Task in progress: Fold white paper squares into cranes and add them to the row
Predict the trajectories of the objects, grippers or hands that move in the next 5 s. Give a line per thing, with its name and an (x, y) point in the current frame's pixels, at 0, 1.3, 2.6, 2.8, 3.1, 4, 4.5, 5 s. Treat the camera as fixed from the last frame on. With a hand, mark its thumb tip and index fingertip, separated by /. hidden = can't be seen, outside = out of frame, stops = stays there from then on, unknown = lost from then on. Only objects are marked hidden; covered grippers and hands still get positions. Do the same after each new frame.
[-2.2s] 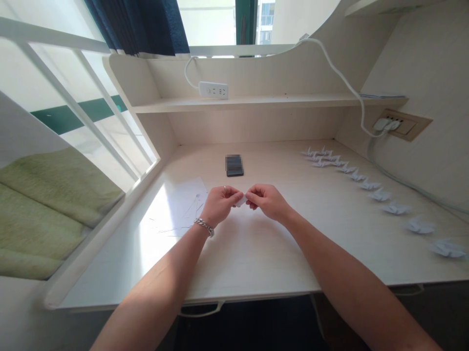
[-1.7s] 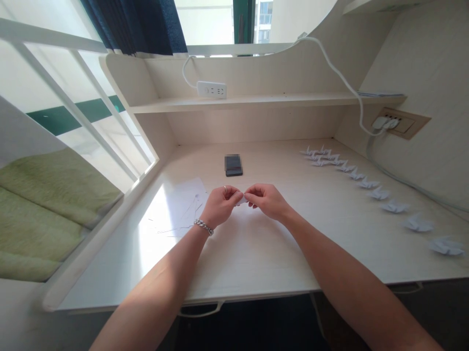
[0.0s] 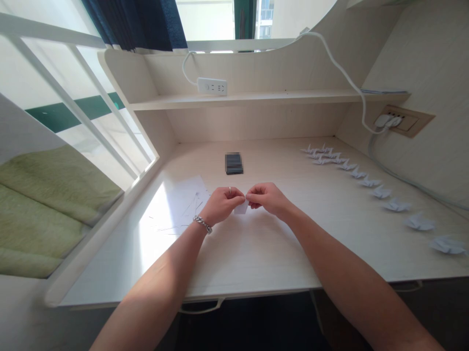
small folded white paper: (242, 206) (245, 199) (248, 198) (243, 199) (243, 202) (245, 192) (244, 192) (242, 187)
left hand: (244, 198)/(245, 203) (244, 192)/(242, 197) (243, 195)/(243, 199) (246, 192)/(243, 197) (243, 196)/(243, 201) (242, 197)/(244, 187) (242, 190)/(244, 189) (241, 184)/(238, 190)
right hand: (246, 197)/(248, 200) (250, 197)/(249, 200) (252, 188)/(253, 192) (248, 193)/(248, 196) (248, 199)/(246, 203) (250, 184)/(251, 190) (248, 184)/(247, 187) (243, 195)/(245, 183)

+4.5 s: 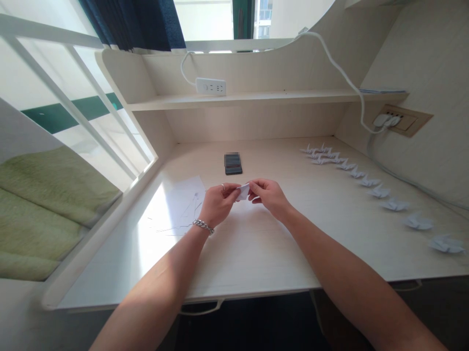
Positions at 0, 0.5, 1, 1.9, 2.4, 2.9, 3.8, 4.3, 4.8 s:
right hand: (247, 184)/(246, 187) (242, 195)/(244, 183) (249, 185)/(246, 189) (251, 187)/(247, 190) (246, 187)/(248, 191) (245, 189)/(243, 194) (242, 193)/(241, 197) (242, 193)/(243, 185) (246, 187)/(243, 185)

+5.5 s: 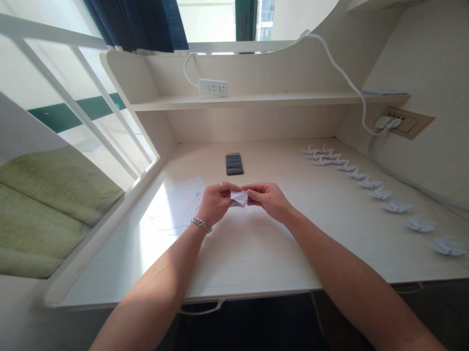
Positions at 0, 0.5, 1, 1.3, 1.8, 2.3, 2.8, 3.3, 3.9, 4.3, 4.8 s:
left hand: (242, 198)/(242, 191) (237, 193)/(240, 190) (237, 183)/(239, 186) (240, 190)/(241, 184) (239, 190)/(236, 181) (242, 195)/(242, 186) (242, 190)/(242, 183) (243, 192)/(246, 186) (243, 191)/(246, 185) (245, 194)/(247, 187) (246, 197)/(245, 204)

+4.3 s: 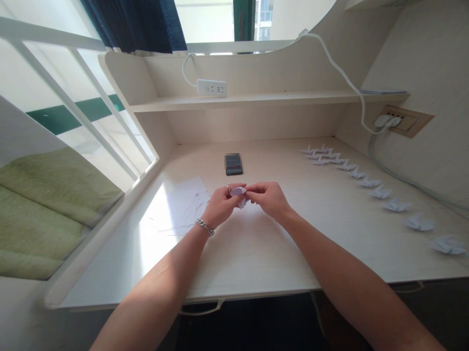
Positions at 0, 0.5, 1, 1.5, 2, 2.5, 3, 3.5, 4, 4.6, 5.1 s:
small folded white paper: (240, 196) (240, 196) (242, 197) (245, 199) (244, 204) (245, 196) (243, 200) (241, 197) (240, 196) (241, 196) (243, 194)
left hand: (244, 194)/(246, 188) (245, 197)/(244, 204) (247, 199)/(244, 207) (245, 197)/(245, 204) (240, 197)/(244, 197) (244, 192)/(243, 190) (247, 199)/(248, 197) (242, 197)/(244, 190) (241, 196)/(244, 190) (244, 196)/(243, 190) (241, 185)/(244, 188)
right hand: (244, 194)/(242, 192) (244, 192)/(240, 192) (245, 192)/(240, 193) (246, 192)/(240, 193) (244, 201)/(238, 202) (247, 192)/(241, 193) (244, 193)/(239, 191) (247, 186)/(245, 186) (246, 192)/(244, 187) stops

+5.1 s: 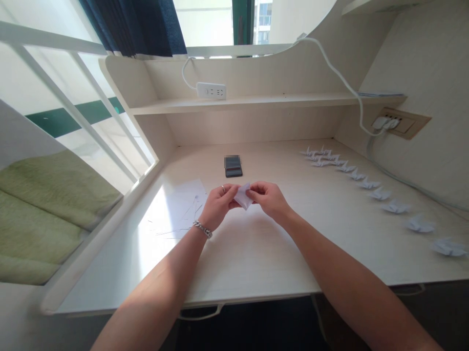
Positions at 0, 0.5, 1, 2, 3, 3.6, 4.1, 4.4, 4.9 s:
small folded white paper: (243, 196) (245, 196) (246, 196) (244, 195) (242, 198) (245, 206) stops
left hand: (240, 187)/(244, 191) (244, 193)/(244, 190) (244, 191)/(246, 191) (245, 190)/(243, 192) (245, 195)/(242, 196) (247, 206)/(245, 207) (247, 206)/(245, 207) (248, 204)/(245, 207) (248, 202)/(245, 205)

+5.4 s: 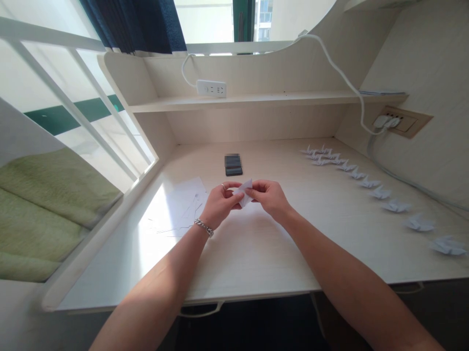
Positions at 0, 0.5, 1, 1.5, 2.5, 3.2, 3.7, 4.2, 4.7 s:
left hand: (247, 192)/(242, 187) (251, 203)/(245, 191) (244, 194)/(242, 187) (241, 194)/(241, 191) stops

